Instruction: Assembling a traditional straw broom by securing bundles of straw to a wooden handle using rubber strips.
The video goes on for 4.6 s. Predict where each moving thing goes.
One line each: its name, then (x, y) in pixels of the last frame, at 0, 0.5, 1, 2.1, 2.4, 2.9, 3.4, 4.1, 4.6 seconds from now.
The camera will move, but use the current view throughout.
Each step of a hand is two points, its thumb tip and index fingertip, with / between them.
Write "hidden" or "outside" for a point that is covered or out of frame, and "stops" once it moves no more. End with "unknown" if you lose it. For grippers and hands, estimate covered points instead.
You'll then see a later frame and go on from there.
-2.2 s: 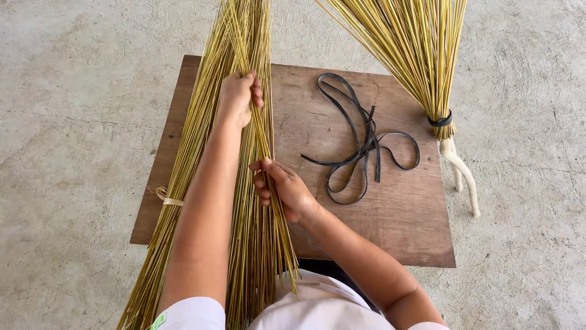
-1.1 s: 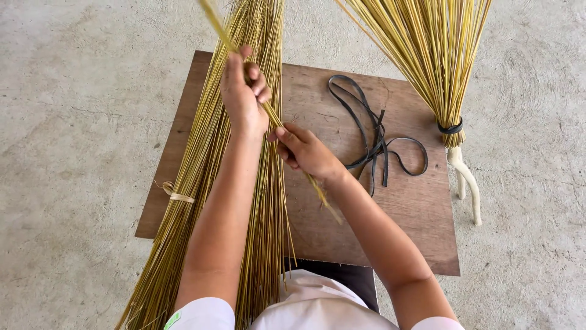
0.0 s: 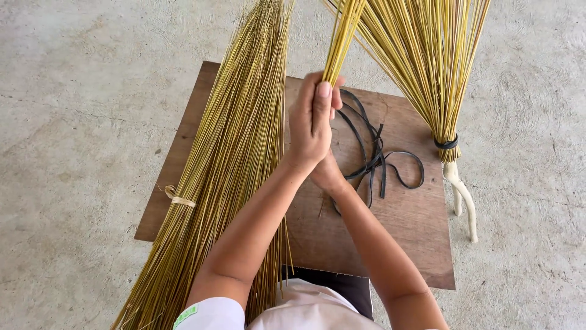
small bundle of straw: (333, 69) (339, 75) (337, 83) (316, 80) (332, 81) (327, 70) (318, 58) (402, 95) (410, 103)
left hand: (326, 88)/(344, 82) (329, 104)/(341, 105) (333, 111)/(345, 112) (334, 93)/(344, 84) (346, 102)/(355, 93) (333, 91)/(351, 90) (327, 76)/(341, 79) (362, 143)/(362, 143) (324, 124)/(308, 114)
right hand: (298, 156)/(299, 139) (302, 159)/(298, 151) (307, 159)/(308, 161) (327, 139)/(332, 127) (329, 141)/(331, 136) (335, 141)/(333, 141) (359, 138)/(365, 127) (317, 158)/(316, 158) (332, 152)/(323, 161)

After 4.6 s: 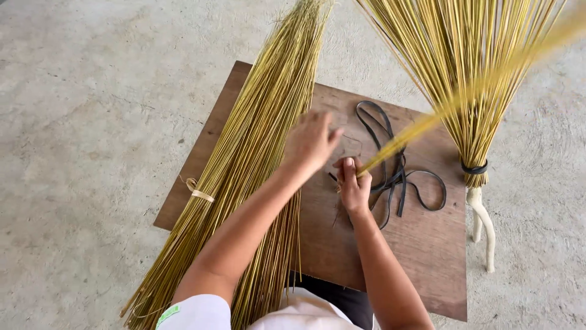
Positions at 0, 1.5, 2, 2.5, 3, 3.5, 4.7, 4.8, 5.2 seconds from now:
small bundle of straw: (435, 117) (402, 93) (396, 94) (390, 89) (346, 98) (352, 98) (363, 84) (371, 83) (426, 101)
left hand: (345, 131)/(330, 119) (303, 150)/(295, 157) (301, 132)/(303, 140) (310, 156)/(305, 157) (318, 135)/(323, 132) (304, 102)/(312, 107) (348, 111)/(366, 102) (359, 118)/(367, 117) (366, 150)/(361, 149)
right hand: (350, 159)/(339, 167) (337, 162)/(326, 172) (337, 160)/(327, 170) (338, 162)/(329, 171) (322, 169)/(319, 172) (319, 173)/(313, 168) (310, 153)/(312, 140) (312, 157)/(314, 146) (312, 160)/(309, 160)

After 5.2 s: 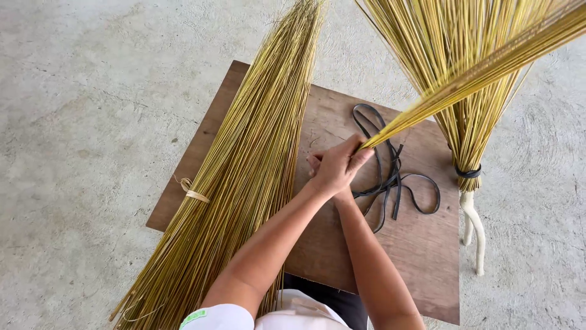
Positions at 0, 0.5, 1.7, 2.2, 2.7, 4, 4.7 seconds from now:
small bundle of straw: (430, 105) (407, 95) (405, 95) (410, 92) (395, 92) (378, 82) (380, 99)
left hand: (369, 153)/(364, 152) (374, 142)/(395, 136) (307, 150)/(292, 156) (299, 147)/(297, 149) (309, 135)/(308, 142) (377, 105)/(399, 95) (378, 139)/(378, 120)
right hand: (312, 160)/(310, 160) (317, 165)/(318, 156) (335, 148)/(327, 152) (335, 148)/(326, 154) (330, 149)/(323, 155) (320, 146)/(324, 127) (330, 160)/(336, 148)

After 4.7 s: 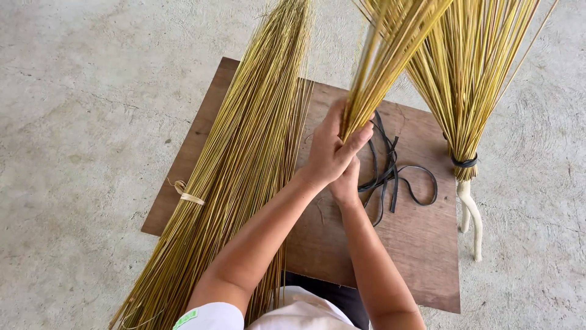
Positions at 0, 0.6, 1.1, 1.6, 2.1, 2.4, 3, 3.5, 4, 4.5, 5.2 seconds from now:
small bundle of straw: (371, 92) (442, 104) (194, 170) (180, 126) (361, 75) (377, 76) (251, 86) (336, 108) (337, 111) (310, 109) (222, 106)
left hand: (369, 131)/(369, 113) (416, 167)/(411, 120) (216, 223)/(201, 136) (53, 74)/(87, 20) outside (304, 138)/(293, 145) (296, 141)/(282, 140) (301, 129)/(292, 127) (295, 85)/(308, 82) (296, 63)/(301, 58) (213, 93)/(237, 108)
right hand: (324, 155)/(329, 143) (328, 151)/(327, 141) (306, 168)/(300, 160) (311, 141)/(305, 137) (312, 128)/(305, 135) (323, 125)/(315, 136) (323, 150)/(329, 147) (330, 151)/(324, 155) (326, 150)/(322, 153) (313, 156)/(306, 161) (296, 157)/(306, 148)

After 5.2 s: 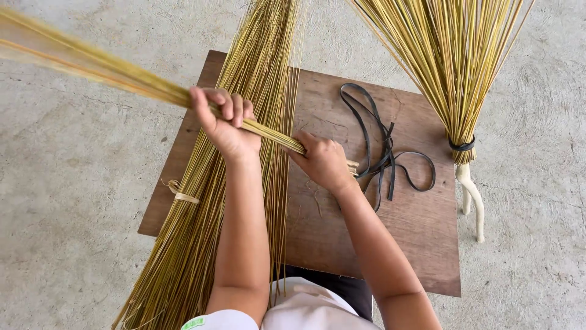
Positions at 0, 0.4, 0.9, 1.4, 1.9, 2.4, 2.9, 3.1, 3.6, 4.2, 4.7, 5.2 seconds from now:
small bundle of straw: (206, 105) (250, 91) (369, 74) (336, 74) (349, 63) (338, 65) (340, 65) (340, 64) (307, 66) (208, 94) (270, 83) (192, 180)
left hand: (194, 93)/(221, 106) (289, 114)/(304, 108) (367, 102)/(374, 110) (341, 107)/(352, 113) (301, 147)/(284, 154) (291, 140)/(288, 149) (295, 146)/(289, 150) (295, 136)/(298, 152) (256, 86)/(269, 89) (235, 113)/(254, 97) (280, 130)/(308, 115) (238, 177)/(264, 161)
right hand: (287, 151)/(297, 142) (296, 147)/(295, 139) (310, 145)/(311, 140) (309, 142)/(311, 145) (308, 135)/(304, 139) (308, 136)/(303, 139) (306, 136)/(302, 139) (307, 135)/(303, 138) (302, 142)/(299, 143) (291, 155)/(289, 154) (296, 146)/(301, 147) (320, 125)/(327, 130)

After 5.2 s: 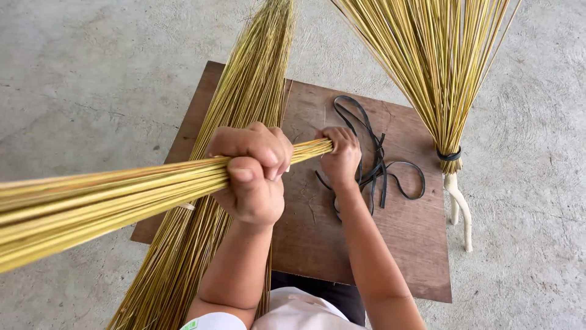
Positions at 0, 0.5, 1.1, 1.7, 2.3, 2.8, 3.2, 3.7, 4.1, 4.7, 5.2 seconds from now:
small bundle of straw: (192, 179) (231, 112) (392, 76) (428, 91) (448, 130) (348, 78) (432, 106) (411, 104) (409, 105) (416, 100) (432, 149)
left hand: (244, 170)/(267, 159) (294, 144)/(307, 154) (380, 127)/(378, 126) (395, 150)/(396, 147) (393, 176)/(388, 170) (351, 133)/(343, 148) (396, 144)/(392, 153) (375, 175)/(375, 181) (364, 153)/(359, 146) (365, 167)/(358, 174) (371, 174)/(366, 166)
right hand: (316, 133)/(323, 138) (311, 195)/(320, 138) (310, 158)/(310, 150) (324, 163)/(320, 156) (326, 151)/(326, 147) (456, 142)/(454, 139) (343, 175)/(349, 141) (315, 178)/(310, 167) (318, 165)/(314, 163) (307, 171)/(307, 164) (316, 165)/(311, 164)

